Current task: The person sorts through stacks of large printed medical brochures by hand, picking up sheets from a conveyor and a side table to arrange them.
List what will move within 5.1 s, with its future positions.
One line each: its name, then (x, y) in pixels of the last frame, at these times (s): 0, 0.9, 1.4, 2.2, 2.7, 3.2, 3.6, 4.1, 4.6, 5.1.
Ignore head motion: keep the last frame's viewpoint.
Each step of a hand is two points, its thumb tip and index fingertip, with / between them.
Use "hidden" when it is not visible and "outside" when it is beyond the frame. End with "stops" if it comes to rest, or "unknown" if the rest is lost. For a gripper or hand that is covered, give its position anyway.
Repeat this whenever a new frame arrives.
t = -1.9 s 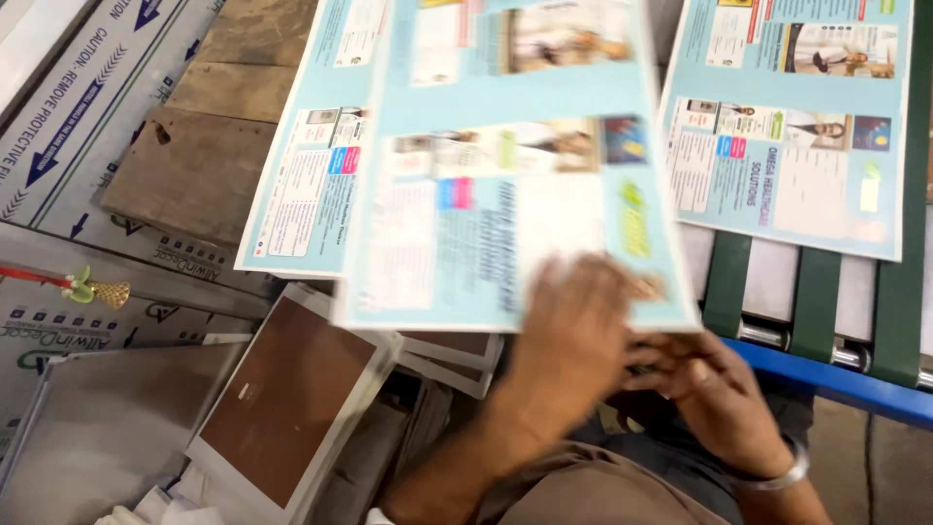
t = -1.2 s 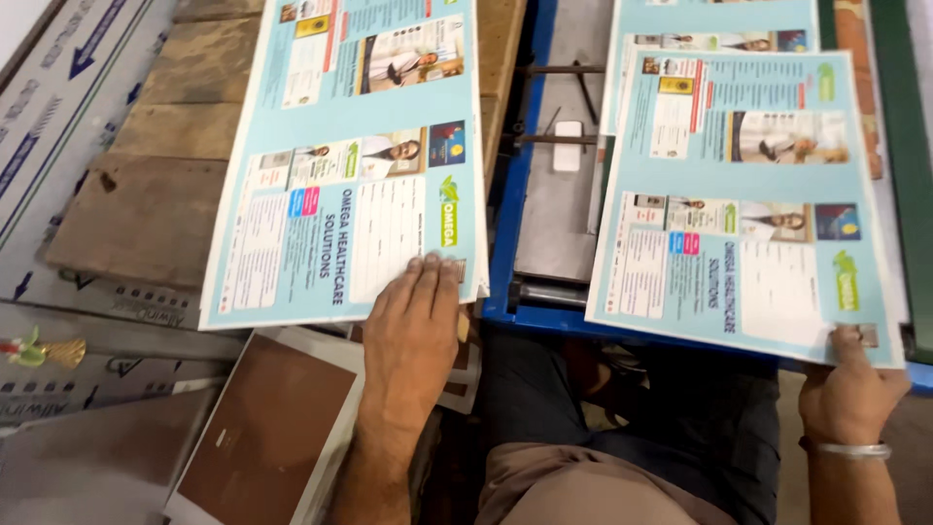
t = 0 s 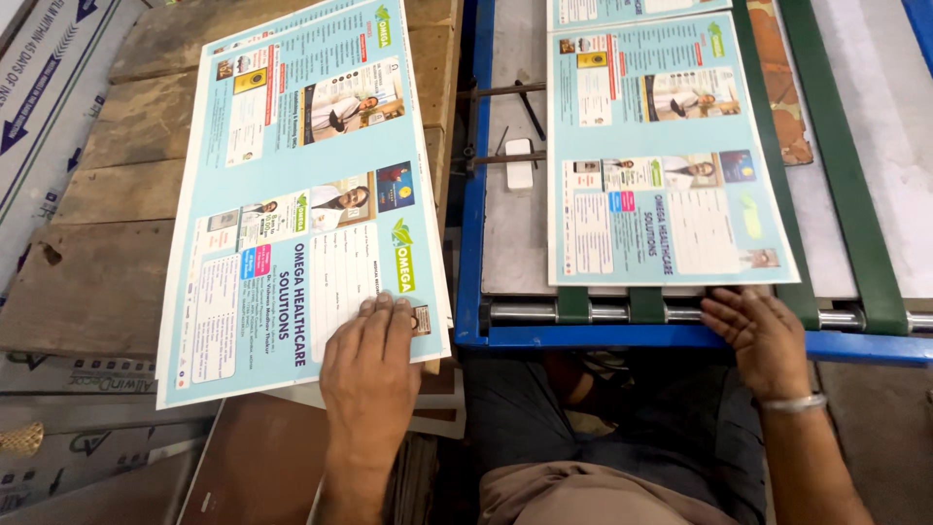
light blue printed brochure sheet: (659, 146) outside outside outside outside outside hidden hidden hidden hidden
light blue printed brochure sheet: (303, 182) (599, 194) (673, 247) (670, 159) (640, 2) (640, 2) (640, 2) (640, 2) (640, 2) hidden
light blue printed brochure sheet: hidden (291, 182) (296, 189) (306, 188) (458, 208) (566, 223) (702, 233) (665, 206) (657, 148) (622, 46)
light blue printed brochure sheet: hidden hidden hidden hidden hidden (408, 134) (408, 134) (311, 169) (296, 176) (442, 201)
left hand: (402, 337)/(401, 304) (434, 344)/(392, 286) (406, 321)/(395, 296) (418, 343)/(409, 299) unknown
right hand: (752, 292)/(735, 285) (756, 306)/(752, 293) (794, 399)/(800, 380) (759, 278)/(747, 273) (610, 348)/(591, 328) (711, 288)/(693, 287) (775, 352)/(764, 351) (742, 333)/(739, 342) (733, 281)/(719, 277) (593, 339)/(571, 307)

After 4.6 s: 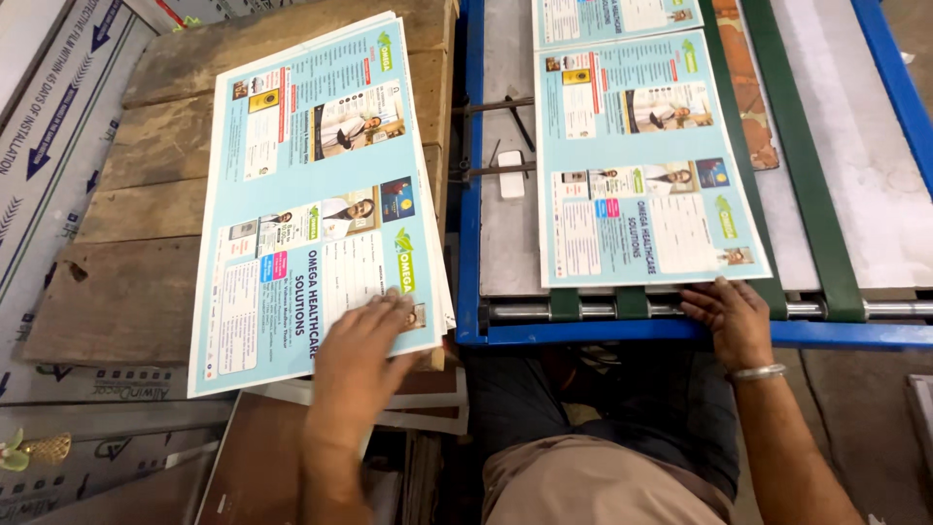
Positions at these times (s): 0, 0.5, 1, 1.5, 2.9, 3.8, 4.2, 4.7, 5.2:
light blue printed brochure sheet: (644, 153) (607, 63) (607, 63) (607, 63) hidden hidden hidden hidden hidden
light blue printed brochure sheet: (313, 197) (443, 216) (655, 188) (657, 250) (609, 41) (609, 41) (609, 41) (609, 41) hidden
light blue printed brochure sheet: hidden (260, 213) (260, 213) (315, 194) (482, 204) (651, 242) (644, 191) (628, 120) (628, 120)
light blue printed brochure sheet: hidden hidden hidden hidden (276, 204) (314, 189) (312, 191) (304, 191) (468, 173)
left hand: (409, 351)/(403, 300) (554, 357)/(547, 308) (417, 332)/(406, 295) (413, 326)/(410, 301) (564, 380)/(542, 322) (420, 327)/(413, 300) (422, 329)/(417, 303) (388, 340)/(392, 307) (585, 381)/(568, 322)
right hand: (723, 279)/(709, 276) (590, 340)/(569, 310) (757, 290)/(770, 276) (760, 378)/(765, 370) (640, 308)/(630, 295) (744, 383)/(745, 377) (733, 306)/(732, 301) (710, 306)/(697, 297) (611, 316)/(594, 305)

